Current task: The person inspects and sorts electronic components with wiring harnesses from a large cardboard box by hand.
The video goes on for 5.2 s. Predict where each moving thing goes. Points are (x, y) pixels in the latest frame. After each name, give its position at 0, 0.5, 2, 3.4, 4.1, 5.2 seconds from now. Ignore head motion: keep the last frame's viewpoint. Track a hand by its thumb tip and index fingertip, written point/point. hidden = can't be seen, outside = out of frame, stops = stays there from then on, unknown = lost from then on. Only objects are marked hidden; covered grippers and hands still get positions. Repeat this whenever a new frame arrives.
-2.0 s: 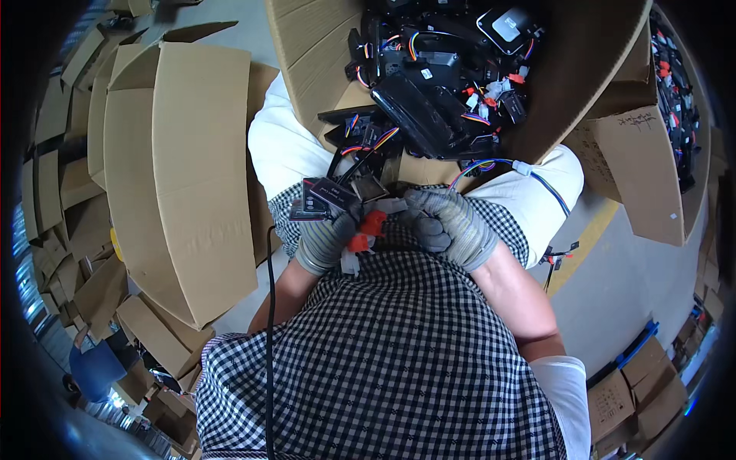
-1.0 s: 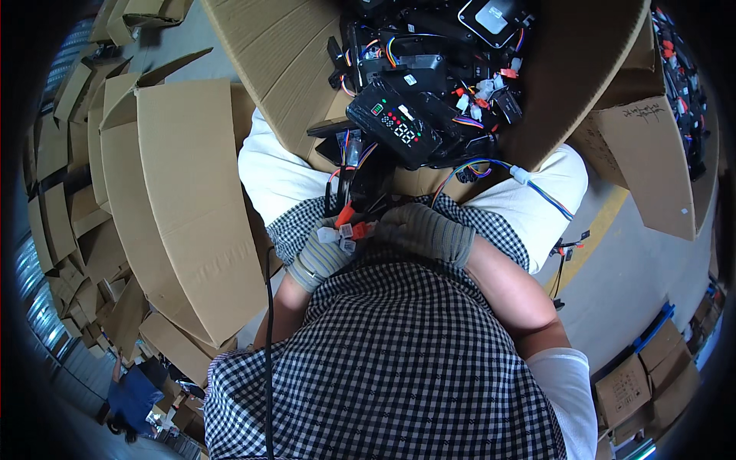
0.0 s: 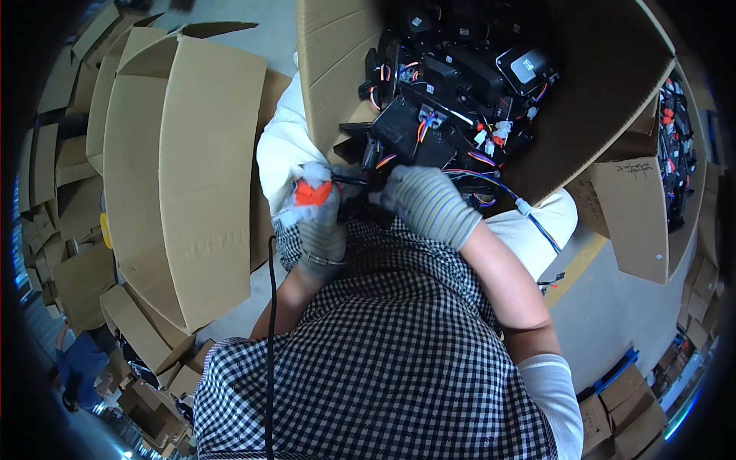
multicolored test cable with white plug: (477, 175) (460, 194) (488, 185) (482, 204) (477, 206) (479, 198)
bunch of black display units with wiring harnesses: (333, 182) (333, 179) (365, 183) (376, 200) (361, 179) (382, 208)
left hand: (337, 191)/(332, 176) (344, 186)/(353, 185) (348, 209)/(365, 194) (384, 237)/(398, 205) (372, 204)/(374, 190) (387, 243)/(390, 208)
right hand: (396, 197)/(385, 195) (411, 207)/(399, 215) (409, 220)/(396, 205) (403, 250)/(397, 241) (462, 233)/(446, 242) (409, 257)/(401, 251)

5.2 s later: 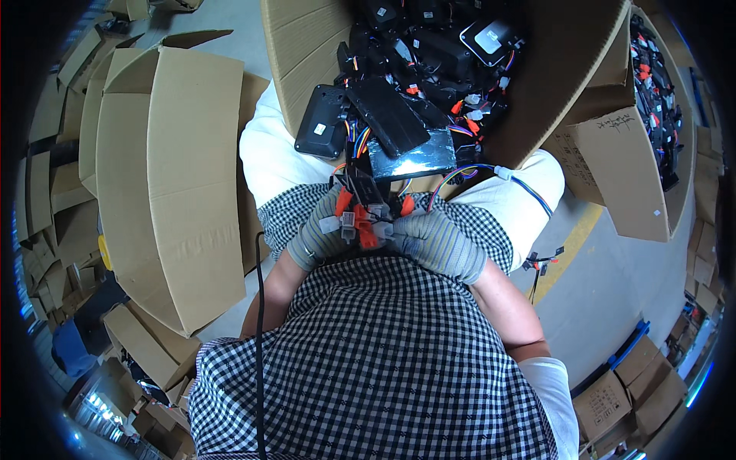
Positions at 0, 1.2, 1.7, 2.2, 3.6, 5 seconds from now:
multicolored test cable with white plug: (458, 171) (493, 171) (497, 172) (470, 168) (477, 160) (464, 159)
bunch of black display units with wiring harnesses: (362, 195) (364, 197) (373, 196) (348, 171) (344, 179) (100, 217)
large black display panel with harness: (389, 115) (400, 69) (436, 97) (389, 124) (392, 130) hidden
left hand: (372, 230)/(371, 194) (378, 216)/(392, 198) (388, 234)/(388, 205) (359, 192)/(357, 179) (353, 206)/(361, 193) (71, 223)/(68, 228)
right hand: (393, 239)/(385, 235) (394, 111)/(389, 85) (428, 133)/(429, 104) (397, 241)/(391, 235) (417, 209)/(409, 211) (430, 174)/(421, 183)

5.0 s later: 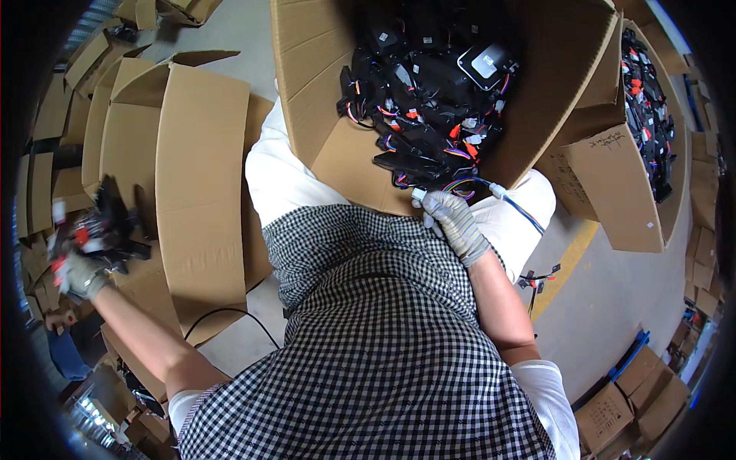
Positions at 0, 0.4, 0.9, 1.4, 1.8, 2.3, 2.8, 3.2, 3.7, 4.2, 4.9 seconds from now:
multicolored test cable with white plug: (458, 182) (461, 182) (445, 202) (447, 188) (447, 196) (443, 185) (435, 188) (434, 197) (435, 196) (419, 173) (405, 171)
bunch of black display units with red and white plugs: hidden hidden hidden (373, 146) (358, 173) (352, 177) (362, 156) (327, 156) (348, 180) (336, 205) (340, 198)
left hand: (68, 237)/(66, 242) (156, 241)/(154, 239) (365, 167)/(371, 158) (380, 242)/(390, 217) (369, 218)/(377, 207) (375, 234)/(383, 223) (346, 154)/(338, 146) (304, 164)/(319, 145) (343, 237)/(341, 209) (335, 248)/(347, 238) (334, 245)/(348, 233)
right hand: (425, 197)/(417, 206) (424, 193)/(418, 205) (428, 154)/(436, 167) (402, 251)/(400, 253) (421, 222)/(415, 231) (410, 234)/(404, 223) (398, 272)/(383, 275) (396, 286)/(384, 286) (390, 280)/(383, 283) (436, 131)/(430, 132) (424, 132)/(418, 141)

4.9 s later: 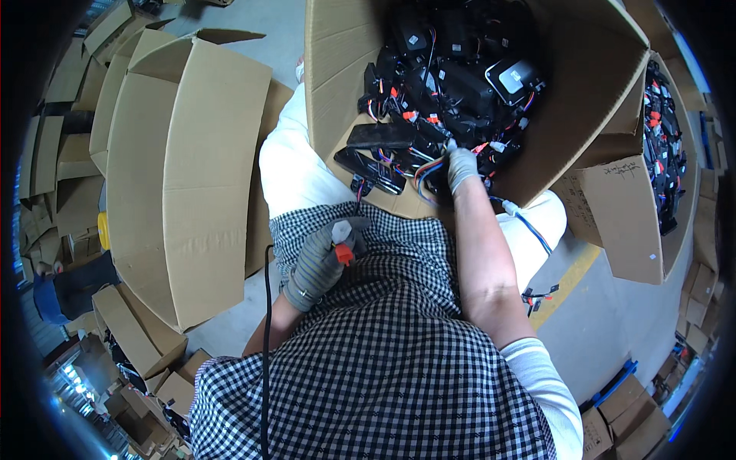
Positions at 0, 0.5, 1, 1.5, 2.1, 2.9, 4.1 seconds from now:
multicolored test cable with white plug: (425, 175) (458, 195) (480, 193) (471, 188) (464, 192) (461, 213) (477, 193)
bunch of black display units with red and white plugs: (362, 190) (378, 177) (375, 178) (380, 186) (373, 198) (350, 185) (363, 194)
left hand: (351, 235)/(365, 225) (389, 196)/(394, 173) (392, 205)/(394, 189) (383, 223)/(396, 211) (382, 248)/(393, 235) (346, 209)/(345, 192) (369, 219)/(376, 211)
right hand: (449, 139)/(442, 147) (383, 219)/(375, 214) (427, 196)/(422, 205) (423, 209)/(422, 211) (411, 236)/(410, 239) (449, 176)/(456, 180) (413, 205)/(410, 216)

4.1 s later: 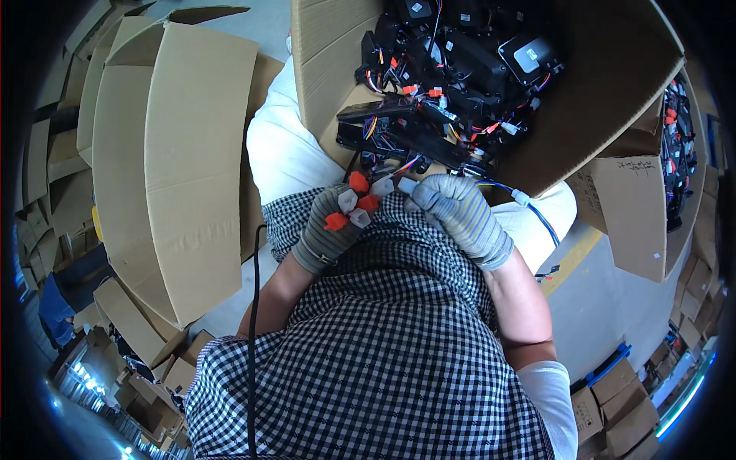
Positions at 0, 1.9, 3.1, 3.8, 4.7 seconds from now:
multicolored test cable with white plug: (489, 184) (452, 178) (484, 206) (471, 199) (464, 170)
bunch of black display units with red and white plugs: (362, 178) (360, 175) (376, 187) (383, 190) (373, 189)
left hand: (369, 206)/(376, 197) (354, 210)/(356, 201) (365, 216)/(372, 210) (360, 224)/(363, 220) (351, 190)/(380, 198)
right hand: (419, 195)/(414, 206) (461, 146)/(456, 147) (426, 229)/(422, 229) (406, 238)/(407, 239) (501, 130)/(501, 130)

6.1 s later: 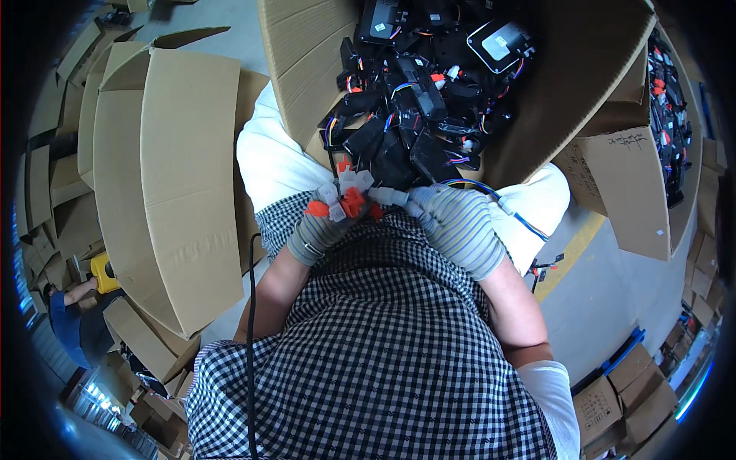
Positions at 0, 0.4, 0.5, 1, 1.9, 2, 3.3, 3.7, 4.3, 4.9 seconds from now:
multicolored test cable with white plug: (466, 182) (475, 145) (472, 150) (471, 146) (468, 125) (469, 101) (483, 174) (464, 168) (459, 174) (465, 173)
bunch of black display units with red and white plugs: (357, 182) (355, 177) (355, 182) (355, 181) (315, 169) (309, 168) (331, 176) (340, 196) (343, 192) (354, 190)
left hand: (349, 204)/(361, 187) (357, 212)/(361, 196) (355, 211)/(367, 201) (350, 212)/(370, 201) (335, 190)/(322, 165) (326, 185)/(313, 154) (351, 188)/(353, 171) (337, 210)/(345, 201) (341, 224)/(343, 215) (349, 212)/(352, 206)
right hand: (415, 205)/(409, 201) (417, 203)/(406, 182) (418, 208)/(412, 189) (415, 208)/(404, 189) (442, 86)/(434, 84) (463, 65)/(454, 63) (409, 170)/(406, 184) (409, 223)/(409, 231) (389, 230)/(387, 237) (389, 224)/(389, 232)

